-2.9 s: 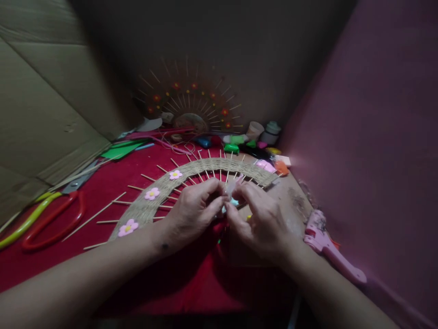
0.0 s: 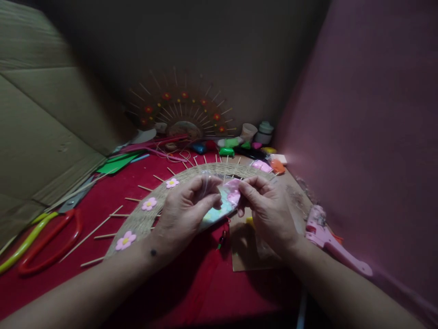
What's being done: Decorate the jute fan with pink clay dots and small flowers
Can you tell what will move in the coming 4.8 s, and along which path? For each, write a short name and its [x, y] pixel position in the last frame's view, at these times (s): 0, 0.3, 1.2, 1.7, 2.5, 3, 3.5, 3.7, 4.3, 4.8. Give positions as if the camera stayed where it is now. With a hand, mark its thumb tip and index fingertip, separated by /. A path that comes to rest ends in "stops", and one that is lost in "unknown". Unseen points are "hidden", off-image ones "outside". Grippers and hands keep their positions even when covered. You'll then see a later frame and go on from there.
small clear plastic bag: [220, 189] [220, 190] [229, 213] [232, 213] [244, 225] [238, 221] [237, 221] [236, 224] [232, 226] [232, 221]
pink clay lump: [233, 191] [233, 192] [232, 225] [236, 225] [249, 233] [243, 230] [241, 230] [239, 234] [236, 238] [237, 232]
left hand: [220, 197]/[223, 191] [219, 196]/[225, 184] [233, 209]/[232, 213] [234, 213]/[238, 208] [243, 228]/[253, 228] [242, 227]/[246, 223] [239, 225]/[249, 223] [239, 227]/[244, 232] [228, 234]/[241, 235] [232, 229]/[235, 236]
right hand: [240, 182]/[242, 190] [239, 183]/[242, 191] [230, 196]/[237, 203] [233, 192]/[241, 202] [235, 199]/[234, 199] [229, 192]/[234, 201] [229, 194]/[233, 203] [228, 193]/[235, 203] [227, 195]/[238, 208] [229, 191]/[236, 204]

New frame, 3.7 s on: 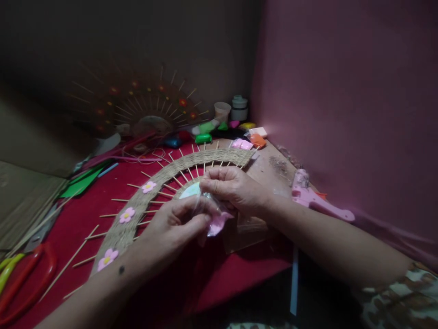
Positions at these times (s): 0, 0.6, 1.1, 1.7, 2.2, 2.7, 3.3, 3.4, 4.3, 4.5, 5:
small clear plastic bag: [211, 214] [209, 216] [209, 212] [205, 226] [197, 195] [197, 189] [197, 191] [194, 191] [191, 178] stops
pink clay lump: [217, 223] [215, 227] [215, 221] [209, 237] [206, 209] [212, 197] [211, 200] [203, 204] [202, 184] stops
left hand: [216, 216]/[223, 220] [208, 225]/[222, 222] [211, 220]/[215, 225] [206, 234]/[220, 236] [206, 211]/[209, 207] [205, 207]/[210, 189] [211, 211]/[210, 199] [213, 211]/[207, 207] [206, 197]/[205, 178] [185, 184]/[199, 176] [191, 188]/[191, 198]
right hand: [197, 184]/[207, 193] [197, 187]/[212, 197] [198, 182]/[210, 193] [195, 193]/[207, 202] [199, 178]/[205, 190] [206, 175]/[222, 195] [205, 178]/[220, 195] [204, 181]/[217, 197] [203, 182]/[213, 188] [206, 179]/[218, 185] [204, 182]/[217, 184]

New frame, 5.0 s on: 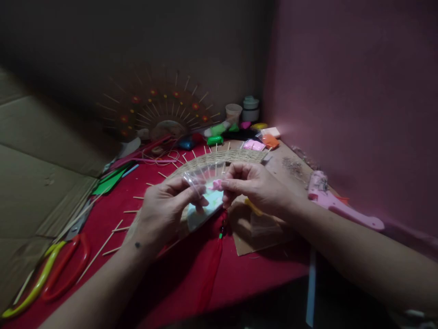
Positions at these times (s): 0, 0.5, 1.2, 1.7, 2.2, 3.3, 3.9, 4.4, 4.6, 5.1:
small clear plastic bag: [205, 177] [209, 187] [208, 175] [224, 166] [224, 161] hidden hidden hidden hidden hidden
pink clay lump: [217, 185] [215, 187] [201, 181] [181, 176] [177, 173] [188, 187] [202, 182] [203, 188] [202, 191] [203, 192]
left hand: [204, 188]/[203, 198] [215, 194]/[214, 194] [204, 186]/[203, 192] [188, 177]/[188, 169] [179, 170]/[179, 167] [190, 174]/[197, 185] [201, 179]/[205, 186] [204, 188]/[206, 188] [199, 189]/[205, 191] [200, 196]/[207, 192]
right hand: [217, 183]/[229, 185] [217, 186]/[229, 184] [222, 178]/[233, 179] [239, 166]/[252, 160] [240, 166]/[240, 160] [208, 179]/[205, 179] [202, 188]/[199, 184] [199, 189]/[207, 192] [200, 190]/[207, 194] [202, 194]/[209, 195]

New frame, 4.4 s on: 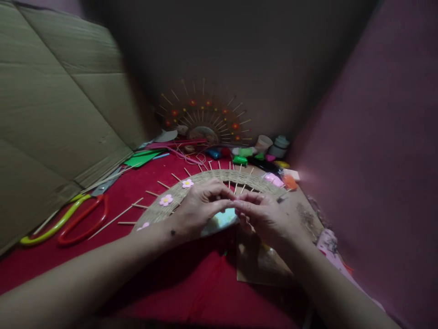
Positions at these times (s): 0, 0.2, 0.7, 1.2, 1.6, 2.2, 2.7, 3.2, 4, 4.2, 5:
pink clay lump: [234, 202] [233, 204] [234, 206] [240, 194] [240, 197] [241, 198] [241, 198] [241, 198] [249, 195] stops
pink clay dot: hidden hidden hidden [225, 190] [230, 199] [223, 198] [225, 195] [221, 194] [225, 202] [224, 198] [230, 205]
left hand: [235, 202]/[236, 202] [231, 201]/[235, 205] [232, 208]/[237, 207] [223, 189]/[226, 192] [227, 197]/[226, 199] [224, 197]/[225, 198] [225, 198]/[230, 194] [223, 192]/[221, 196] [227, 205]/[224, 201] [223, 199]/[226, 198] [221, 210]/[228, 210]
right hand: [234, 202]/[236, 206] [233, 203]/[235, 208] [234, 207]/[236, 210] [244, 191]/[239, 193] [244, 197]/[240, 199] [243, 198]/[241, 201] [242, 199]/[241, 201] [242, 199]/[240, 200] [249, 196]/[247, 193] [249, 197]/[247, 191] [250, 196]/[248, 195]

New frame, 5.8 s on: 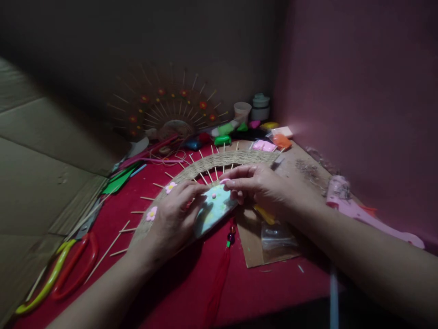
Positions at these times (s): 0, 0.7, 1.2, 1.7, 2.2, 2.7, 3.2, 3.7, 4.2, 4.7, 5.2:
pink clay lump: [225, 181] [219, 201] [217, 200] [224, 194] [224, 187] stops
pink clay dot: hidden hidden hidden [193, 208] [194, 192] [187, 188] [191, 184] [201, 191] [204, 199] stops
left hand: [205, 200]/[212, 193] [214, 207]/[218, 204] [212, 205]/[217, 204] [203, 206]/[201, 210] [199, 190]/[196, 197] [194, 181]/[199, 186] [194, 185]/[196, 188] [202, 193]/[205, 189] [210, 199]/[205, 198] [209, 202]/[214, 200] [208, 203]/[213, 202]
right hand: [223, 185]/[222, 181] [213, 206]/[217, 201] [214, 207]/[218, 201] [220, 201]/[226, 193] [222, 181]/[221, 188] [222, 181]/[223, 187] [222, 184]/[223, 182] [223, 182]/[225, 182] [223, 188]/[225, 185] stops

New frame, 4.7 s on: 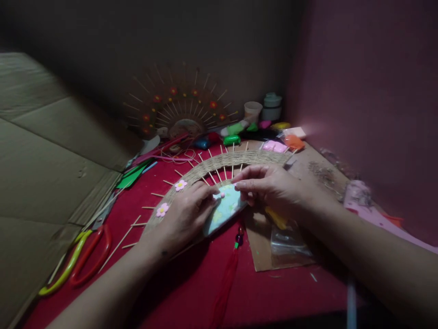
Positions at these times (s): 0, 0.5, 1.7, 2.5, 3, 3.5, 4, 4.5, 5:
pink clay lump: [235, 185] [234, 185] [235, 183] [230, 202] [230, 202] [238, 187] stops
pink clay dot: hidden hidden hidden hidden hidden [216, 200] [194, 184] stops
left hand: [218, 201]/[223, 199] [217, 201]/[221, 201] [212, 198]/[216, 196] [226, 209]/[232, 201] [227, 211]/[230, 211] [219, 198]/[218, 206] [197, 178]/[200, 181] [201, 184]/[204, 186] [199, 182]/[204, 186]
right hand: [234, 186]/[235, 185] [234, 187]/[236, 184] [233, 183]/[234, 185] [226, 204]/[224, 196] [228, 207]/[224, 199] [232, 180]/[234, 183] [233, 181]/[236, 182] [233, 177]/[235, 180] [234, 183]/[236, 179]

